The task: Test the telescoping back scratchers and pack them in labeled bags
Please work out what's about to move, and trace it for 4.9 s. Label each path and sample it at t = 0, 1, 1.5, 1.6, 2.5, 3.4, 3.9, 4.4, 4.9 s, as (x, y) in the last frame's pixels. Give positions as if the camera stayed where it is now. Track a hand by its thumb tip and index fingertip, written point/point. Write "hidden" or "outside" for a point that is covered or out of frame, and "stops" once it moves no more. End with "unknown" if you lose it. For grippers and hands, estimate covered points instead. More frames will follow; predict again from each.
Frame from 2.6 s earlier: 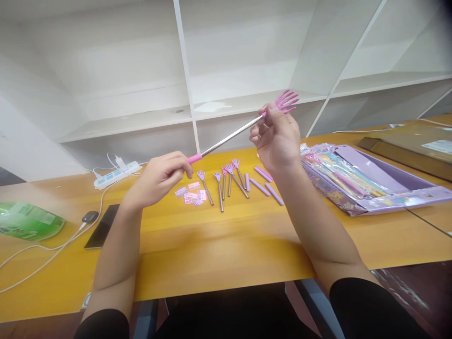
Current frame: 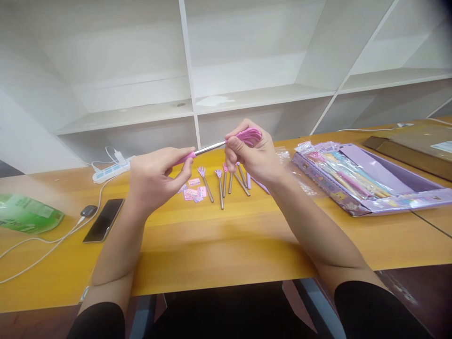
pink telescoping back scratcher: (215, 146) (208, 155) (205, 156) (204, 156) (204, 128) (228, 110) (230, 104) (224, 106) (230, 102)
pink handle grip: (178, 162) (164, 164) (158, 165) (157, 164) (107, 141) (84, 135) (72, 132) (77, 133) (72, 131)
left hand: (190, 159)/(196, 155) (193, 162)/(193, 157) (200, 162)/(194, 162) (200, 161)/(194, 160) (147, 136)/(146, 137) (108, 134)/(104, 132) (100, 129)/(79, 134) (104, 129)/(87, 136) (99, 128)/(83, 137)
right hand: (228, 138)/(232, 141) (220, 152)/(215, 154) (215, 154)/(215, 157) (216, 153)/(216, 157) (262, 119)/(261, 122) (346, 98)/(349, 91) (350, 95)/(359, 81) (337, 98)/(334, 89) unknown

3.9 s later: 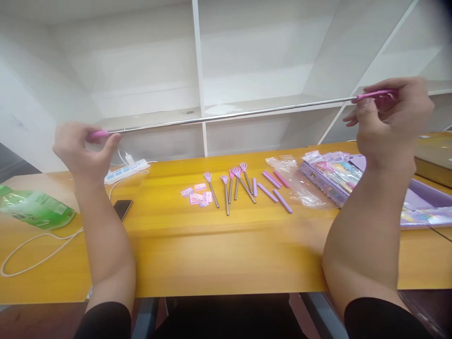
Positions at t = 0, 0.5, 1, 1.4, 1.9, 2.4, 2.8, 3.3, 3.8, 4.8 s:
pink telescoping back scratcher: (240, 114) (234, 115) (239, 111) (225, 120) (214, 138) (212, 156) (209, 156) (214, 162) (215, 166) (214, 133)
pink handle grip: (95, 136) (100, 137) (96, 135) (123, 136) (162, 146) (173, 156) (170, 156) (169, 162) (167, 168) (118, 141)
left hand: (120, 134)/(101, 137) (123, 134)/(107, 140) (120, 133)/(104, 141) (148, 136)/(132, 139) (184, 144)/(170, 148) (208, 159)/(194, 160) (200, 157)/(188, 160) (204, 165)/(201, 165) (207, 168)/(202, 170) (152, 140)/(150, 142)
right hand: (359, 107)/(367, 94) (346, 110)/(342, 101) unknown

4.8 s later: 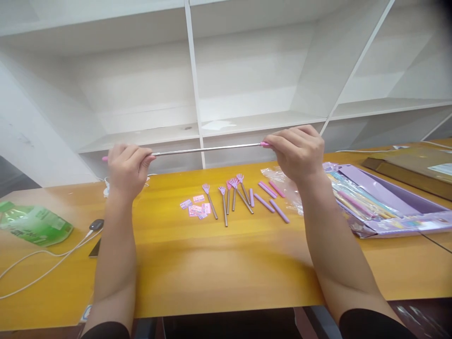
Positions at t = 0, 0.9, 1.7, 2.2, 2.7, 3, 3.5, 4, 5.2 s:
pink telescoping back scratcher: (210, 149) (221, 139) (222, 141) (226, 149) (226, 156) (218, 171) (212, 183) (210, 182) (217, 151)
pink handle grip: (124, 157) hidden (103, 159) (124, 171) (148, 175) (173, 184) (173, 189) (171, 188) (120, 167)
left hand: (155, 155)/(153, 157) (129, 154)/(127, 157) (131, 156)/(130, 161) (155, 165)/(158, 167) (181, 167)/(179, 168) (199, 175)/(195, 177) (208, 186)/(199, 192) (194, 186)/(196, 192) (143, 167)/(138, 173)
right hand: (265, 140)/(263, 146) (314, 129)/(309, 126) (315, 137)/(317, 136) (296, 140)/(298, 140) (275, 150)/(275, 148) (241, 168)/(243, 170) (221, 185)/(224, 189) (226, 179)/(224, 187) (287, 136)/(282, 144)

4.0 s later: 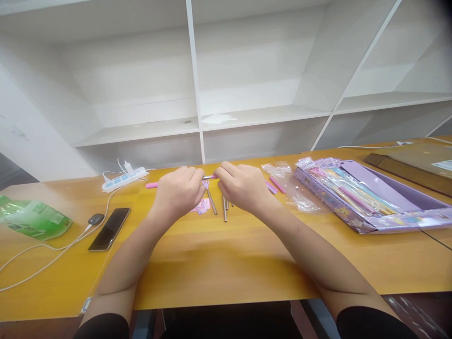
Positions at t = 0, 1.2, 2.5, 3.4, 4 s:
pink telescoping back scratcher: (210, 177) (217, 145) (234, 140) (235, 148) (220, 161)
pink handle grip: (169, 183) (116, 161) (117, 158) (155, 166) (176, 172)
left hand: (193, 181)/(195, 188) (140, 161)/(135, 168) (123, 152)/(112, 164) (158, 160)/(143, 173) (181, 164)/(168, 180)
right hand: (225, 174)/(223, 183) (290, 130)/(284, 138) (354, 129)/(342, 126) (320, 130)/(310, 132) (264, 150)/(256, 154)

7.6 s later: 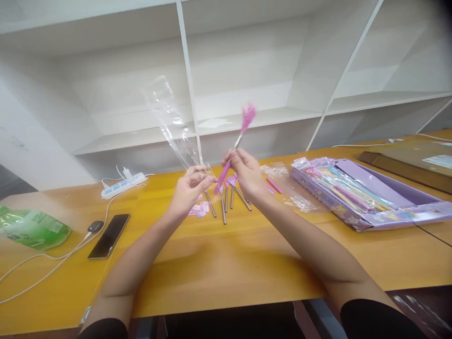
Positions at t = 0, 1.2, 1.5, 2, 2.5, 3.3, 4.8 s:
pink telescoping back scratcher: (237, 146) (214, 172) (215, 172) (211, 175) (170, 164) (171, 166) (187, 163)
pink handle grip: (222, 176) hidden hidden (233, 183) (204, 168) (199, 176) (201, 181)
clear plastic bag: (177, 130) (126, 154) (131, 160) (141, 157) (141, 163) (169, 164) (187, 163)
left hand: (214, 177)/(214, 183) (174, 159)/(173, 160) (179, 161)/(183, 161) (200, 168)/(199, 168) (185, 161)/(184, 160) (203, 171)/(208, 175) (208, 177)/(208, 175)
right hand: (229, 151)/(227, 162) (223, 175)/(225, 184) (222, 175)/(224, 186) (219, 181)/(217, 170) (218, 172)/(221, 171) (219, 179)/(220, 185) (210, 198)/(212, 199)

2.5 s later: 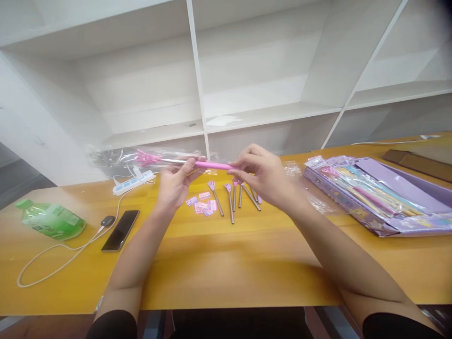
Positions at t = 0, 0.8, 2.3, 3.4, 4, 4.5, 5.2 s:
pink telescoping back scratcher: (180, 161) (181, 163) (197, 160) (200, 163) (214, 193) (205, 199) (203, 200)
pink handle grip: (213, 166) (209, 173) (210, 179) (214, 195) (219, 217) (208, 220) (206, 220)
clear plastic bag: (152, 160) (178, 162) (197, 160) (197, 159) (214, 189) (205, 195) (203, 196)
left hand: (195, 158)/(193, 158) (213, 168)/(218, 173) (217, 175)/(217, 173) (217, 200)/(218, 190) (211, 223)/(216, 214) (198, 189)/(201, 166) (195, 177)/(194, 179)
right hand: (228, 170)/(231, 169) (230, 177)/(231, 184) (220, 196)/(222, 197) (220, 196)/(224, 182) (208, 201)/(213, 200) (199, 211)/(201, 210) (197, 211)/(201, 212)

